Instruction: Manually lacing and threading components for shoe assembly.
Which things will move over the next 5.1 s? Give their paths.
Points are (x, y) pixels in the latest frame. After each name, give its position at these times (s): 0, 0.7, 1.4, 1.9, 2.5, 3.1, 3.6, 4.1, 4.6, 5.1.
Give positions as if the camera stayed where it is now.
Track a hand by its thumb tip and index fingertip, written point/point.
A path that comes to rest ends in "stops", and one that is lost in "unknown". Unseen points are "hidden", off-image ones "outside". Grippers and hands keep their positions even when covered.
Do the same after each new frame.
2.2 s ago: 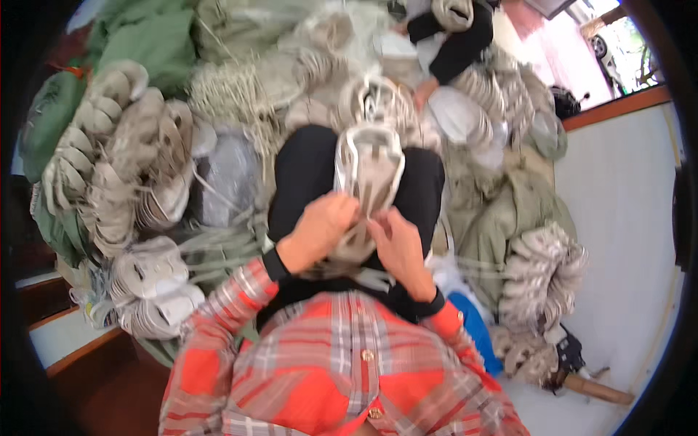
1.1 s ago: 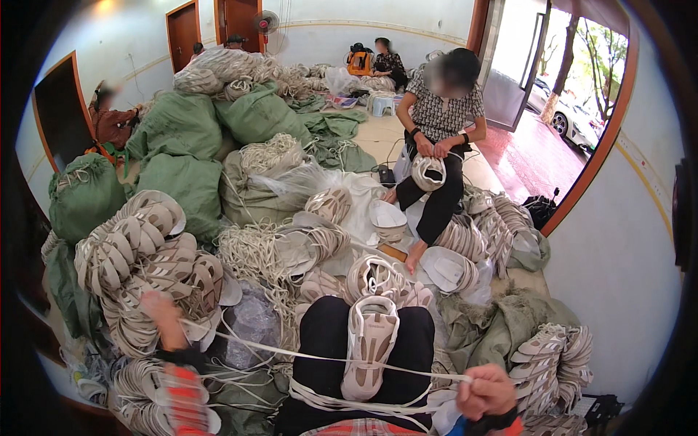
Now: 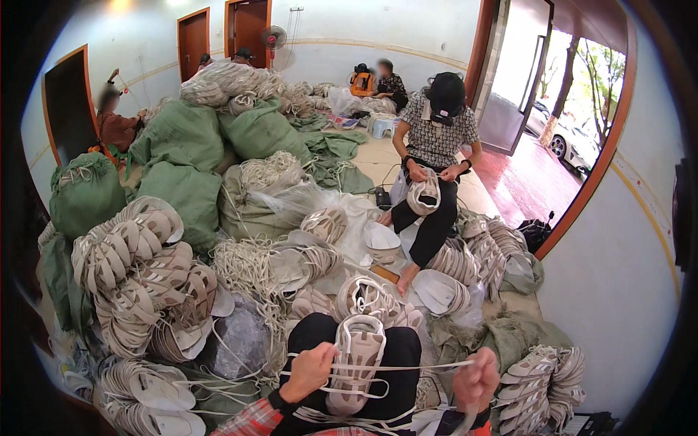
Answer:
flat cream shoelace: (371, 370) (371, 373) (372, 358) (369, 370) (378, 365) (387, 367) (389, 370) (392, 370) (366, 378) (364, 378)
left hand: (336, 351)/(337, 354) (302, 374)/(299, 378) (371, 358)/(375, 354) (355, 355)/(361, 343) (350, 381)/(353, 369) (352, 384)/(354, 369) (357, 388)/(357, 378) (358, 379)/(362, 371) (229, 354)/(229, 355) (360, 371)/(362, 371)
right hand: (476, 375)/(473, 366) (513, 308)/(505, 306) (376, 352)/(372, 348) (392, 331)/(395, 335) (523, 338)/(519, 331) (568, 339)/(565, 329) (587, 346)/(587, 334) (590, 354)/(593, 342) (587, 338)/(591, 326) (375, 380)/(375, 381)

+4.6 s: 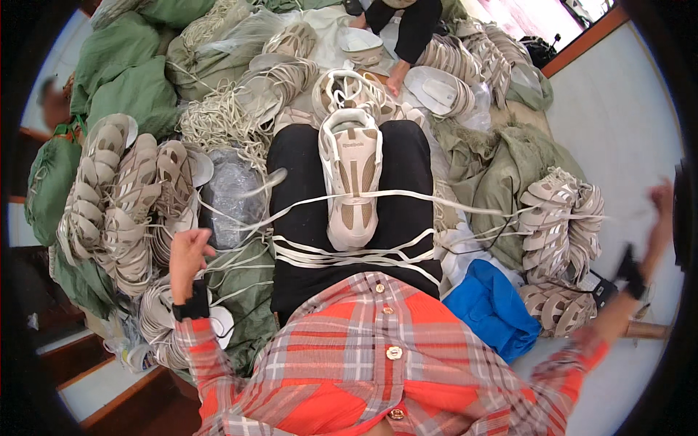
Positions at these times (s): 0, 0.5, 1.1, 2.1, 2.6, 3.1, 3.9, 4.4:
flat cream shoelace: (365, 194) (369, 198) (365, 197) (361, 190) (354, 183) (334, 160) (324, 187) (311, 232)
left hand: (207, 221)/(210, 222) (362, 188)/(365, 189) (364, 190)/(365, 198) (311, 139)/(311, 149) (150, 134)/(161, 115) (136, 121)/(137, 118) (191, 250)/(195, 256) (157, 260)/(159, 259)
right hand: (629, 184)/(631, 172) (383, 198)/(383, 200) (372, 197)/(372, 202) (386, 215)/(390, 213) (402, 218)/(408, 213) (337, 153)/(343, 167) (425, 143)/(438, 154) (432, 216)/(442, 214)

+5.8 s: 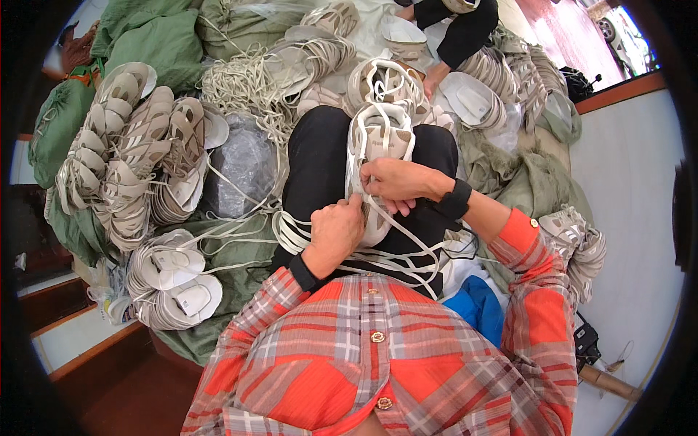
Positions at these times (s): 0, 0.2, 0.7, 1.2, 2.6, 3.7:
flat cream shoelace: (378, 208) (379, 207) (378, 208) (372, 198) (383, 203) (380, 193)
left hand: (359, 209)/(352, 209) (362, 198)/(357, 205) (360, 195)/(367, 211) (355, 193)/(350, 197) (344, 183)/(368, 157) (338, 178)/(345, 172)
right hand: (373, 189)/(371, 191) (374, 189)/(372, 191) (373, 190)/(374, 193) (423, 137)/(422, 127) (645, 267)/(646, 269) (409, 203)/(410, 199)

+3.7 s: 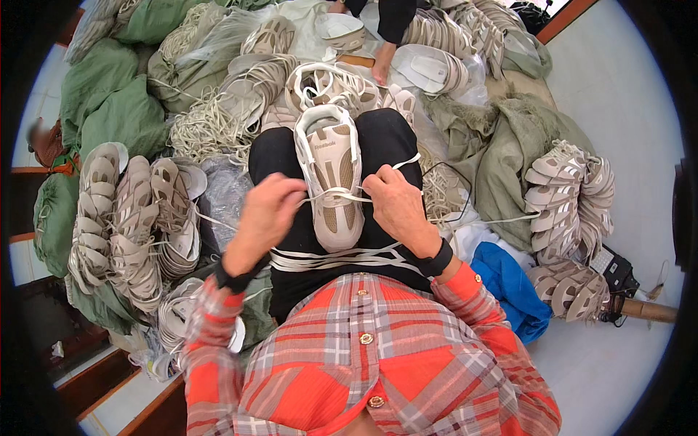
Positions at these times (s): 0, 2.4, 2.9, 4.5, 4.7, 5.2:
flat cream shoelace: (340, 194) (302, 192) (340, 203) (307, 190) (346, 177) (343, 181)
left hand: (295, 194)/(299, 186) (77, 225)/(79, 212) (101, 209)/(100, 195) (203, 219)/(202, 188) (287, 207)/(298, 190) (319, 187)/(320, 175)
right hand: (375, 193)/(374, 190) (329, 138)/(324, 130) (311, 253)/(313, 249) (481, 105)/(473, 104) (593, 144)/(593, 148) (401, 158)/(398, 152)

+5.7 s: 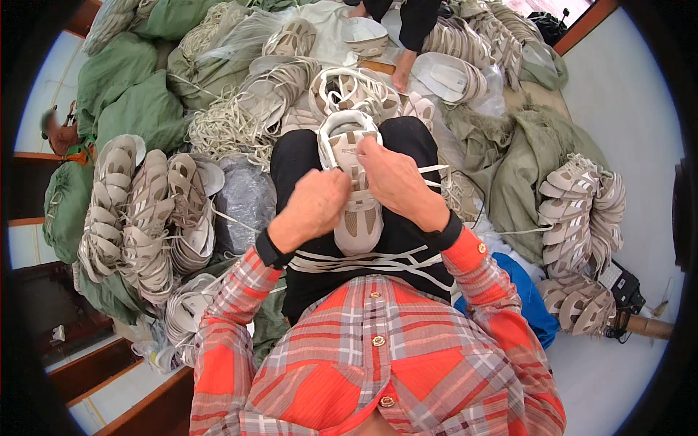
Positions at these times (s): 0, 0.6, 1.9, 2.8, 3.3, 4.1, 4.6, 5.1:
flat cream shoelace: (358, 196) (350, 192) (374, 183) (348, 182) (351, 195) (362, 184) (359, 191) (357, 190)
left hand: (346, 200)/(342, 194) (323, 189)/(327, 194) (368, 174)/(370, 170) (60, 203)/(60, 206) (102, 80)/(107, 65) (373, 144)/(354, 143) (360, 152)/(367, 143) (364, 150)/(372, 143)
right hand: (365, 162)/(366, 155) (369, 170)/(373, 166) (390, 183)/(389, 173) (391, 198)/(394, 190) (160, 103)/(166, 129) (413, 158)/(409, 153) (377, 173)/(377, 167) (386, 168)/(388, 164)

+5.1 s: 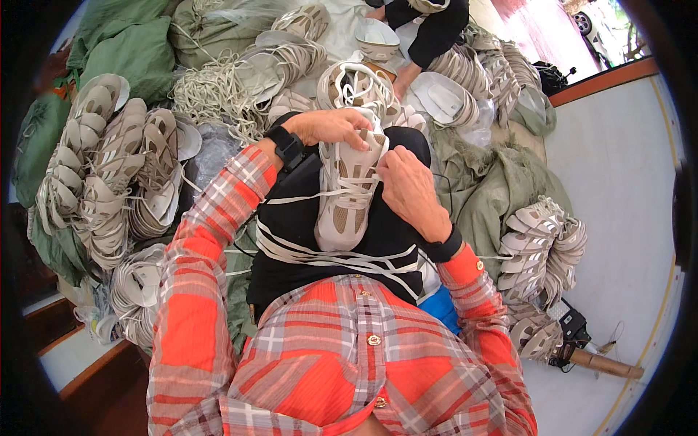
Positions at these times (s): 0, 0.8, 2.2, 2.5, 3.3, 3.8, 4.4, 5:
flat cream shoelace: (351, 186) (345, 191) (346, 175) (333, 172) (345, 184) (328, 171) (316, 216) (332, 191)
left hand: (366, 149)/(373, 144) (367, 155)/(375, 151) (335, 182)/(336, 177) (327, 183)/(323, 180) (318, 177)/(319, 180) (144, 161)/(144, 158) (134, 163)/(143, 158) (323, 168)/(319, 167)
right hand: (385, 172)/(388, 168) (366, 173)/(365, 171) (393, 179)/(394, 170) (343, 168)/(348, 157) (374, 207)/(377, 197) (374, 139)/(374, 125) (285, 272)/(286, 262) (359, 160)/(357, 156)

